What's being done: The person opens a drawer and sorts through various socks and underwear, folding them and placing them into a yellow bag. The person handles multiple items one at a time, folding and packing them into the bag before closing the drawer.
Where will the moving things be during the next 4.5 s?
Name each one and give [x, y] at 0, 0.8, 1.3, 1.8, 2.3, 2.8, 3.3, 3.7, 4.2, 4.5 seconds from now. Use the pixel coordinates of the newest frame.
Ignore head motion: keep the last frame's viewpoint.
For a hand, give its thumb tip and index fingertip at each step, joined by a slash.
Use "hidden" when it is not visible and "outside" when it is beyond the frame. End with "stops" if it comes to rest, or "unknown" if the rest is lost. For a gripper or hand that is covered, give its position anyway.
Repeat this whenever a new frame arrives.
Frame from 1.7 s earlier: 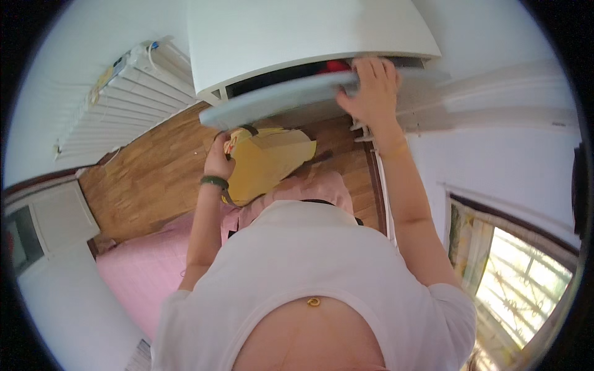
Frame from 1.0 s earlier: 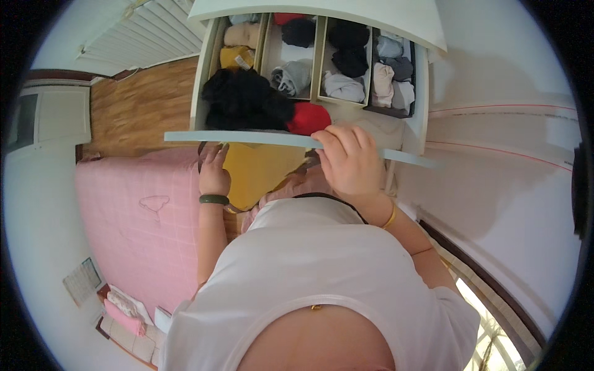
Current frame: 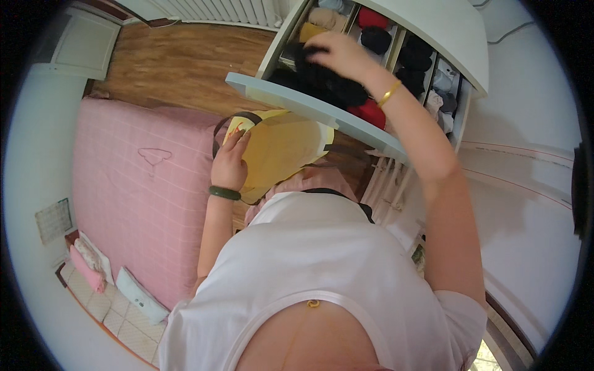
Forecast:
yellow tote bag: [278, 150] [287, 161] [269, 186] [275, 174] [269, 175] [266, 167] [278, 157] [281, 159] [297, 163] [295, 160]
long black socks: [320, 70] [428, 83] [271, 133] [336, 97] [294, 109] [292, 87] [291, 89] [301, 134] [269, 147] [269, 147]
red rolled socks: [369, 113] [369, 113] [369, 113] [369, 113] [369, 113] [369, 113] [369, 113] [369, 113] [367, 113] [396, 74]
left hand: [236, 158]/[249, 132] [240, 158]/[253, 135] [259, 132]/[258, 108] [235, 147]/[241, 131] [238, 132]/[241, 128] [215, 121]/[219, 109] [235, 95]/[241, 87] [219, 93]/[231, 84] [236, 121]/[237, 111] [228, 120]/[230, 111]
right hand: [309, 57]/[299, 37] [421, 43]/[415, 49] [291, 93]/[277, 92] [392, 50]/[376, 47] [350, 62]/[324, 65] [352, 66]/[339, 87] [325, 87]/[334, 74] [319, 130]/[326, 123] [374, 109]/[354, 105] [401, 68]/[385, 68]

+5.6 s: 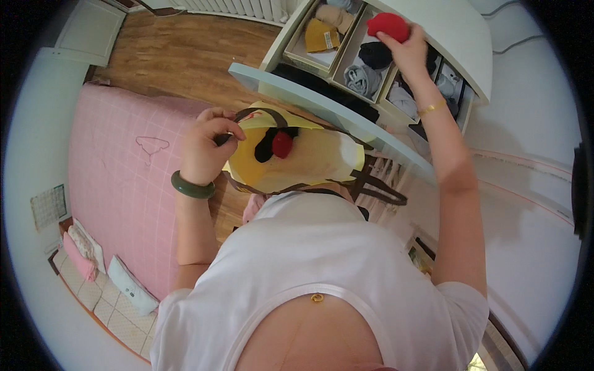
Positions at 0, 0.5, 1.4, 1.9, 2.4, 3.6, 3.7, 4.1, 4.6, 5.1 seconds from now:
yellow tote bag: [295, 153] [272, 167] hidden [445, 17] [413, 14] [435, 12] stops
second red rolled socks: [388, 27] [266, 138] [391, 35] [445, 4] hidden hidden hidden hidden hidden hidden
grey sock: [449, 85] [449, 85] [449, 85] [449, 85] [449, 85] [435, 75] [427, 75] [416, 81] [409, 76] [400, 50]
light blue sock: hidden hidden hidden hidden hidden hidden hidden hidden [455, 94] [431, 98]
left hand: [233, 137]/[239, 129] [242, 132]/[261, 119] unknown
right hand: [378, 32]/[401, 23] [279, 169]/[273, 134] [443, 17]/outside [458, 20]/[470, 2] [460, 48]/[457, 29] [430, 90]/[436, 72] [420, 88]/[432, 71] [425, 85]/[429, 71] [452, 81]/[439, 72] [462, 90]/[463, 73]

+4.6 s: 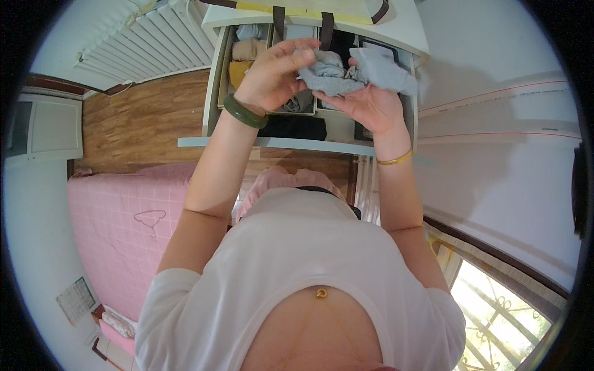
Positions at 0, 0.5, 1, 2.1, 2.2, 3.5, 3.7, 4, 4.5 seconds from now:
grey sock: [329, 76] [311, 56] [312, 63] [305, 83] [308, 83] [284, 121] [288, 110] [287, 102] [312, 107]
light blue sock: [382, 70] [361, 85] hidden [361, 78] [359, 86] [330, 82] [329, 82] [347, 61] [326, 75]
left hand: [305, 52]/[317, 44] [264, 60]/[262, 34] [244, 49]/[252, 46] [290, 45]/[317, 44] [295, 46]/[321, 46] [321, 83]/[315, 75] [293, 58]/[299, 66] [280, 45]/[282, 41] [328, 93]/[323, 86]
right hand: [371, 60]/[353, 59] [387, 62]/[382, 44] [383, 55]/[380, 56] [378, 49]/[363, 46] [374, 51]/[360, 48] [350, 82]/[344, 78] [352, 80]/[347, 71] [366, 69]/[362, 60] [328, 82]/[335, 63]

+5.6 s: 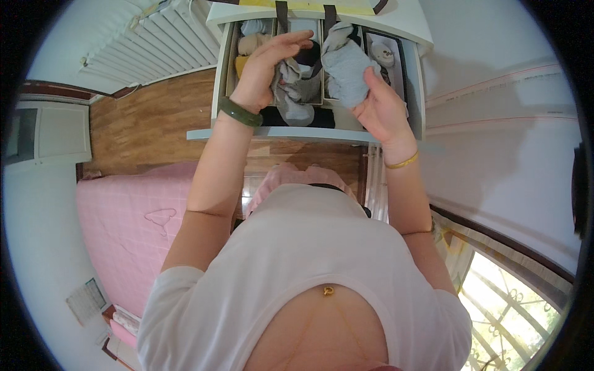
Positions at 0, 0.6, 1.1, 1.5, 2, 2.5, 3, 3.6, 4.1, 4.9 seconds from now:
grey sock: [292, 95] [210, 81] [239, 101] [248, 95] [257, 103] [267, 102] [309, 103] [291, 98] [301, 93] [245, 107]
white rolled socks: [343, 88] [343, 88] [340, 87] [347, 68] hidden hidden hidden hidden hidden hidden
pale pink socks: [380, 107] [380, 107] [380, 107] [380, 107] [381, 106] [368, 76] [347, 67] [340, 64] [341, 55] hidden
left hand: [310, 51]/[317, 38] [153, 50]/[171, 49] [258, 78]/[251, 81] [272, 84]/[265, 82] [275, 86]/[269, 86] [352, 96]/[345, 67] [316, 63]/[321, 63] [315, 53]/[305, 27] [273, 32]/[279, 35] [232, 70]/[239, 60]
right hand: [364, 68]/[343, 58] [344, 109]/[339, 104] [343, 94]/[339, 75] [349, 55]/[352, 51] [378, 100]/[388, 91] [380, 75]/[368, 66] [363, 69]/[349, 52] [368, 53]/[344, 44] [408, 54]/[389, 41] [373, 60]/[372, 49]

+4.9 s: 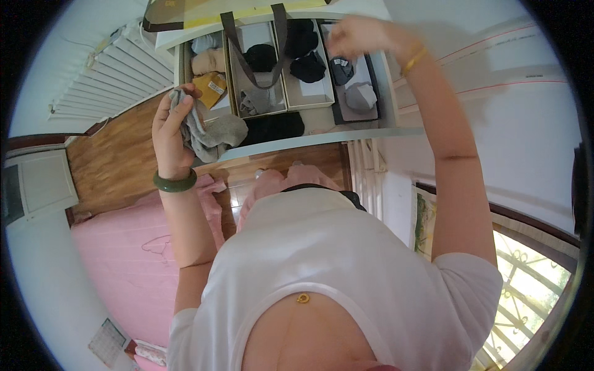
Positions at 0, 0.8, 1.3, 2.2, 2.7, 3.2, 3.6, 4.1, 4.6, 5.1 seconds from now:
grey sock: [209, 130] [224, 123] [242, 109] [253, 124] [259, 117] [238, 113] [253, 125] [249, 128] [225, 126] [213, 135]
grey and white socks: [360, 96] [360, 96] [301, 55] [320, 77] [295, 76] [268, 63] [266, 78] [268, 84] [254, 71] [207, 70]
left hand: [189, 95]/[194, 83] [222, 93]/[224, 83] [262, 95]/[252, 73] [237, 66]/[253, 73] [223, 63]/[232, 62] [205, 60]/[214, 59] [283, 87]/[264, 62] [273, 84]/[268, 75] [217, 75]/[223, 81] [195, 86]/[204, 85]
right hand: [335, 52]/[333, 41] [362, 90]/[347, 72] [321, 38]/[303, 52] [298, 94]/[286, 70] [311, 57]/[307, 62] [291, 51]/[276, 53] [279, 61]/[275, 52] [285, 51]/[290, 37] [326, 29]/[309, 29] [307, 3]/[288, 1]

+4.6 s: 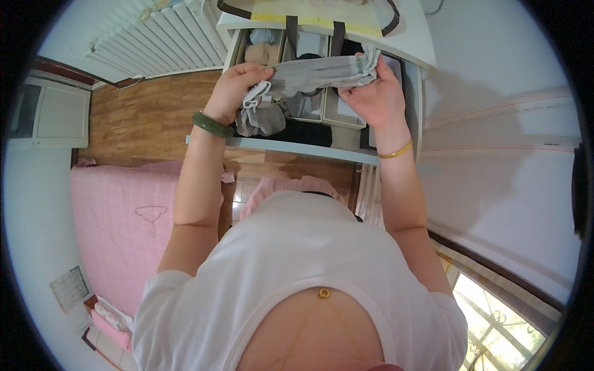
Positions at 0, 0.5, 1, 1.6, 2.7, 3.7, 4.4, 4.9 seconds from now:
grey sock: [262, 118] [248, 122] [248, 120] [275, 117] [185, 133] [270, 113] [241, 109] [244, 106]
grey and white socks: [316, 74] [294, 59] [316, 81] [308, 76] hidden hidden hidden hidden
mustard yellow socks: [252, 75] [252, 75] [252, 75] [252, 75] [252, 75] [291, 57] hidden hidden
left hand: [269, 69]/[272, 76] [246, 72]/[254, 74] [269, 72]/[265, 63] [297, 64]/[299, 59] [133, 112]/[137, 109] [234, 54]/[246, 57] [213, 69]/[220, 64] [239, 71]/[227, 54]
right hand: [377, 57]/[362, 53] [366, 28]/[351, 22] [337, 22]/[331, 32] [304, 63]/[304, 56] [267, 55]/[254, 45] [296, 51]/[283, 47] outside [271, 55]/[263, 38]

